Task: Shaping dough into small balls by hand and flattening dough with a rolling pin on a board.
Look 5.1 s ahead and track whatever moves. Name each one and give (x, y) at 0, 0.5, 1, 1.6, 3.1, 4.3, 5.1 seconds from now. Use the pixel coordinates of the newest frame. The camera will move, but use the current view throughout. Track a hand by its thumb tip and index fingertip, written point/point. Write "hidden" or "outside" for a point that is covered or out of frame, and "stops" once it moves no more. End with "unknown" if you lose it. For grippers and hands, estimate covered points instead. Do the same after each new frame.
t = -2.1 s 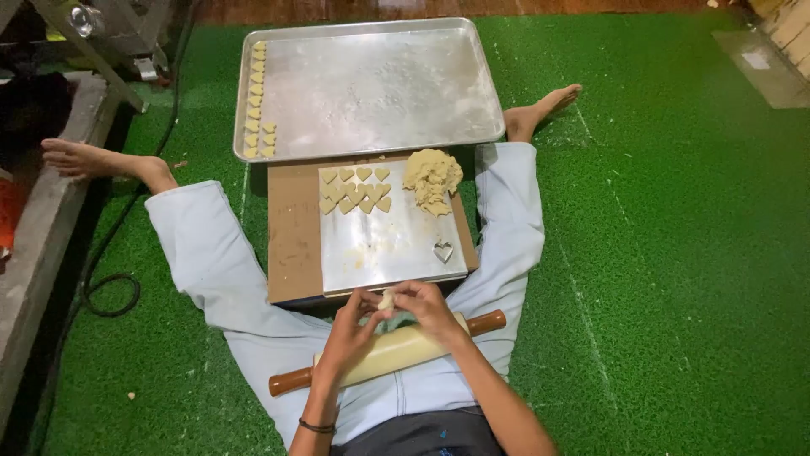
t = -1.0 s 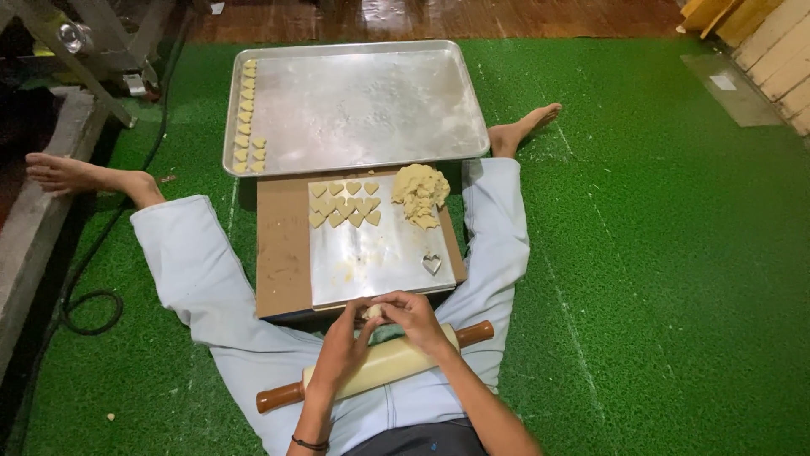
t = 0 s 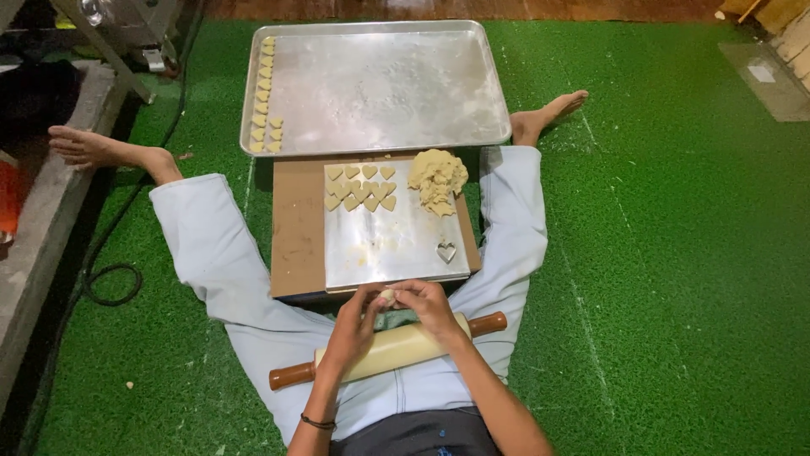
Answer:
small piece of dough: (386, 296) (386, 292) (381, 294) (380, 298) (383, 297) (375, 309) hidden
left hand: (383, 301)/(389, 289) (376, 295)/(384, 282) (380, 301)/(387, 286) (381, 303)/(385, 291) (374, 291)/(374, 296) (361, 283)/(388, 272) (377, 348)/(386, 301)
right hand: (395, 295)/(391, 288) (395, 294)/(392, 284) (388, 304)/(385, 291) (387, 300)/(383, 298) (389, 295)/(385, 285) (377, 314)/(368, 307) (382, 367)/(358, 308)

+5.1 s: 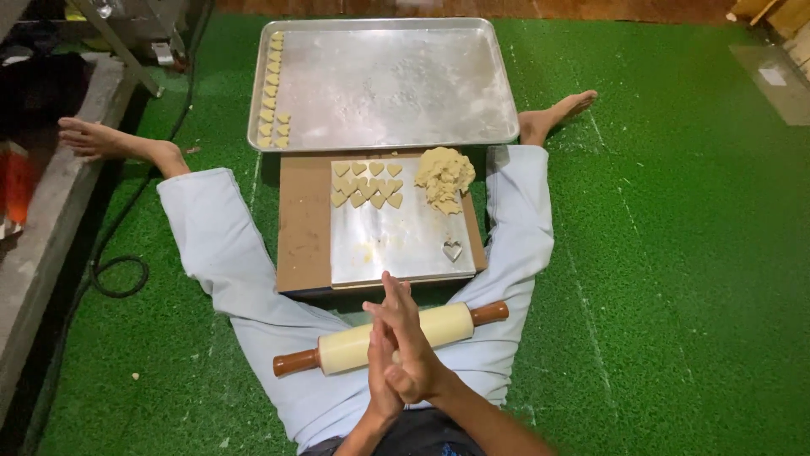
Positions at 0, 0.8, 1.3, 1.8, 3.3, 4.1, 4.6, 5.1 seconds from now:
small piece of dough: hidden (387, 334) (395, 341) (394, 312) (411, 323) (405, 316) (400, 325) (403, 327)
left hand: (382, 346)/(390, 298) (373, 340)/(381, 293) (394, 346)/(390, 297) (389, 325)/(389, 295) (403, 335)/(405, 324) (399, 329)/(408, 312) (404, 333)/(411, 324) (407, 339)/(407, 323)
right hand: (387, 366)/(363, 306) (394, 331)/(392, 315) (397, 318)/(397, 313) (399, 323)/(398, 303) (404, 328)/(405, 346) (403, 325)/(401, 338) (402, 326)/(403, 340) (405, 326)/(400, 346)

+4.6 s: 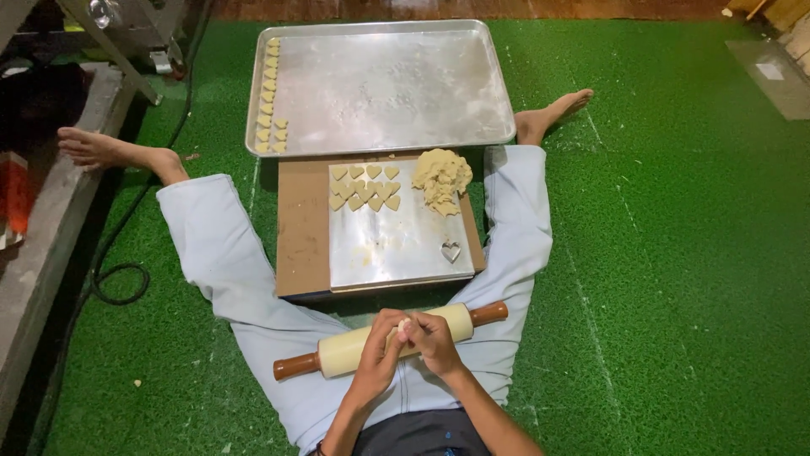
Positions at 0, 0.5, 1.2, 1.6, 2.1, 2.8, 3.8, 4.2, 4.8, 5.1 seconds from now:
small piece of dough: (404, 326) (407, 328) (413, 331) (411, 349) (411, 340) (409, 336) hidden hidden hidden hidden
left hand: (408, 333)/(415, 324) (411, 339)/(411, 324) (412, 350)/(414, 321) (417, 354)/(420, 344) (421, 356)/(424, 328) (398, 344)/(400, 331) (405, 345)/(405, 339) (411, 346)/(402, 321) stops
right hand: (406, 326)/(407, 340) (409, 326)/(404, 347) (407, 339)/(395, 342) (418, 355)/(396, 355) (406, 343)/(404, 350) (396, 352)/(406, 348) (411, 332)/(395, 344) (405, 322)/(396, 337) (425, 313)/(413, 311) (441, 301)/(450, 328)

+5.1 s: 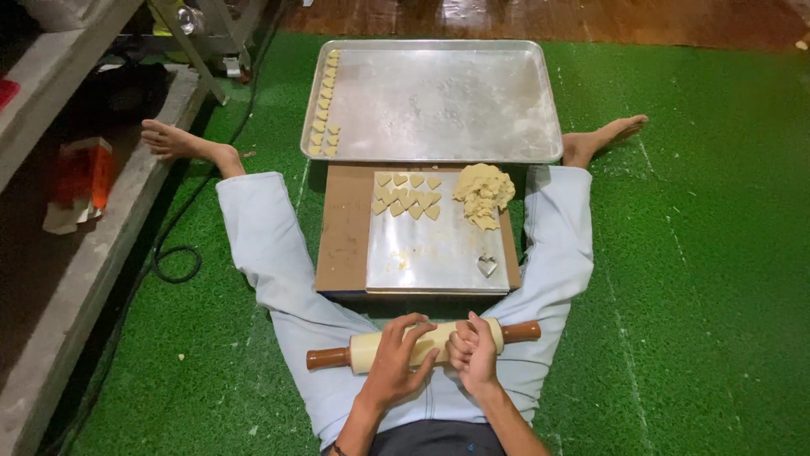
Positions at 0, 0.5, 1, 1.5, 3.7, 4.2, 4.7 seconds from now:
right hand: (473, 316)/(479, 345) (471, 317)/(473, 344) (458, 319)/(451, 333) (458, 321)/(449, 332) (381, 376)/(410, 343) (386, 364)/(377, 326) (382, 363)/(379, 343)

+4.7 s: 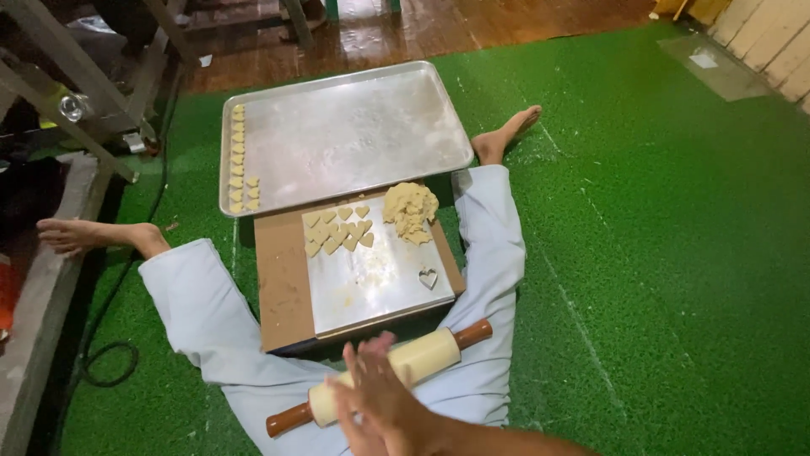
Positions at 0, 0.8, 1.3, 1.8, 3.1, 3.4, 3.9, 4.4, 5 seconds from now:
small piece of dough: hidden (367, 381) (366, 312) hidden hidden hidden (368, 301) stops
cream rolling pin with brown handles: (383, 377) (383, 377) (383, 377) (383, 377) (383, 377) (383, 377) (383, 377) (384, 374) (370, 284)
metal heart-shaped cookie cutter: (428, 279) (428, 279) (426, 280) (452, 269) (453, 269) (452, 267) (423, 256) (418, 250) (418, 250)
left hand: (380, 440)/(404, 414) (347, 378)/(379, 358) (374, 315)/(368, 296) (374, 303)/(371, 292) (383, 252)/(374, 247) (388, 251)/(371, 240) (359, 335)/(357, 324) (365, 407)/(343, 369) (351, 301)/(330, 277)
right hand: (339, 402)/(328, 383) (364, 388)/(357, 374) (421, 287)/(424, 263) (447, 268)/(451, 258) (448, 270)/(453, 261) (448, 268)/(451, 259) (424, 267)/(429, 246) (416, 303)/(418, 293) (392, 255)/(400, 264)

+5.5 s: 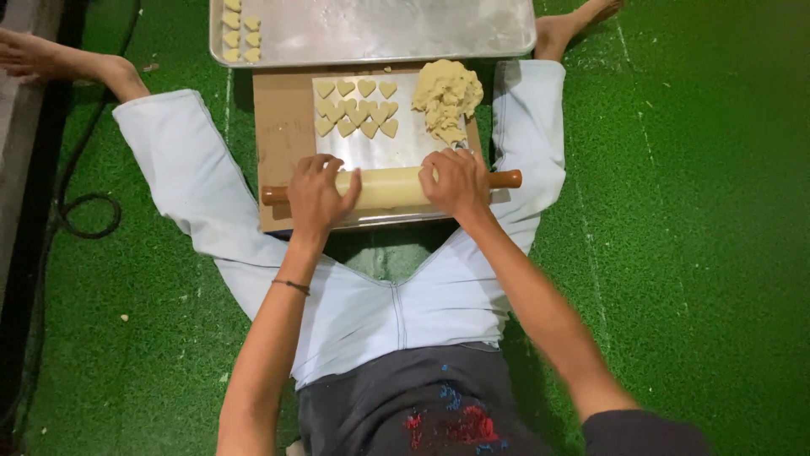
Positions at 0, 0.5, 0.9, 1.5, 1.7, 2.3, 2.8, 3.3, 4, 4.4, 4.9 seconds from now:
cream rolling pin with brown handles: (392, 187) (394, 201) (393, 195) (392, 193) (395, 205) (390, 177) (390, 178) (391, 186) (389, 180) (392, 201) (394, 184)
left hand: (362, 171)/(342, 165) (358, 204)/(347, 181) (353, 191)/(346, 174) (347, 187)/(350, 170) (359, 219)/(352, 191) (355, 161)/(351, 139) (361, 151)/(354, 141) (367, 162)/(353, 154) (364, 151)/(349, 143) (373, 195)/(357, 177) (374, 165)/(353, 157)
right hand: (427, 165)/(429, 172) (425, 189)/(424, 172) (424, 180)/(425, 168) (424, 176)/(424, 166) (427, 200)/(427, 181) (421, 156)/(420, 159) (414, 155)/(415, 155) (403, 156)/(411, 150) (401, 137)/(412, 125) (405, 177)/(415, 151) (412, 146)/(428, 116)

